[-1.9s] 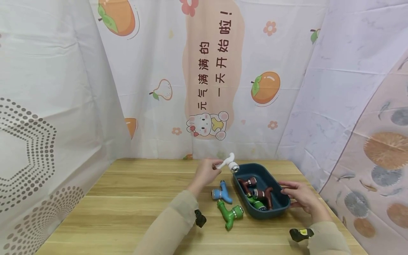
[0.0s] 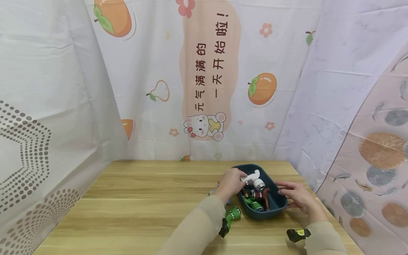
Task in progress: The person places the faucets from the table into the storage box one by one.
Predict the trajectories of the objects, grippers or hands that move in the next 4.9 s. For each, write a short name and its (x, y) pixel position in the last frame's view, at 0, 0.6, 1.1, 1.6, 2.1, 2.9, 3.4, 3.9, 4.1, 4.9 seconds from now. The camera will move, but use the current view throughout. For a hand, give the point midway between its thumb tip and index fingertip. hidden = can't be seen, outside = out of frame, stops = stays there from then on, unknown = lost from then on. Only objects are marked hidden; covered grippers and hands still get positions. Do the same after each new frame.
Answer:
left hand: (246, 181) (247, 181) (246, 180) (246, 178) (243, 174) (236, 169) (228, 169) (221, 173) (218, 175) (216, 185)

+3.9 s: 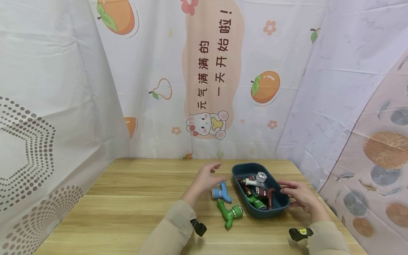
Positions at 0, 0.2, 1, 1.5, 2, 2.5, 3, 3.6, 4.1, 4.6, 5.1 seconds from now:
blue faucet: (223, 194) (223, 194) (222, 194) (222, 194) (223, 193) (223, 193) (222, 193) (222, 193) (222, 191) (222, 188) (223, 185)
left hand: (223, 172) (221, 173) (218, 184) (217, 189) (216, 193) (216, 194) (216, 195) (216, 195) (215, 194) (215, 191) (215, 189)

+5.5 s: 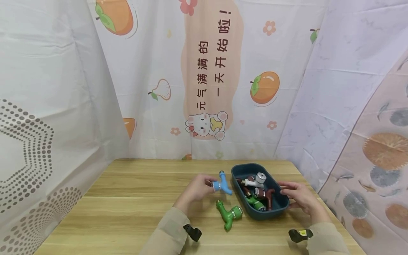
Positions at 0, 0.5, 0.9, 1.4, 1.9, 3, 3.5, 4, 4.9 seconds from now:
blue faucet: (222, 185) (226, 184) (228, 184) (230, 179) (236, 176) (252, 182) (260, 187) (266, 192) (269, 199)
left hand: (215, 188) (218, 187) (220, 187) (223, 182) (229, 177) (245, 183) (254, 189) (260, 193) (257, 190)

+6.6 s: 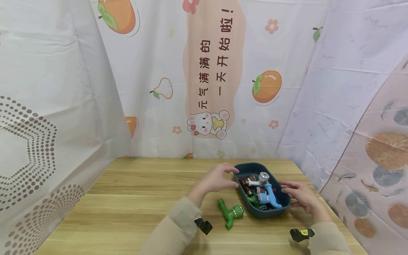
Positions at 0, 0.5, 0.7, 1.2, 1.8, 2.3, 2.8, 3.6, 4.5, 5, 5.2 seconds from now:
left hand: (239, 180) (233, 182) (232, 183) (231, 189) (228, 198) (226, 206) (224, 211) (220, 210) (218, 211) (216, 205) (215, 203)

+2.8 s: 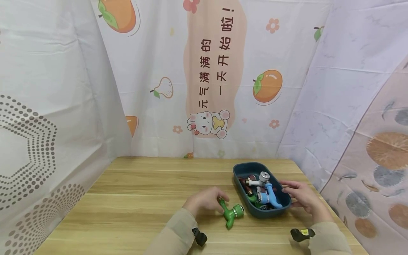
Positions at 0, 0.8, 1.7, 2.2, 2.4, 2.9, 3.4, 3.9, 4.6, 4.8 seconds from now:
green faucet: (230, 214) (230, 214) (229, 215) (229, 210) (228, 208) (228, 200) (229, 197) (234, 192) (238, 177) (241, 175)
left hand: (224, 210) (220, 210) (218, 210) (217, 205) (216, 203) (216, 197) (218, 195) (222, 190) (227, 177) (229, 174)

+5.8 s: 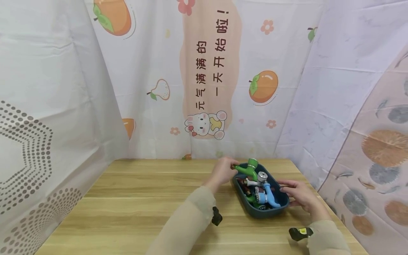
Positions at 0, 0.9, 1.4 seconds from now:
green faucet: (249, 170) (255, 181) (252, 186)
left hand: (238, 169) (245, 178) (242, 175)

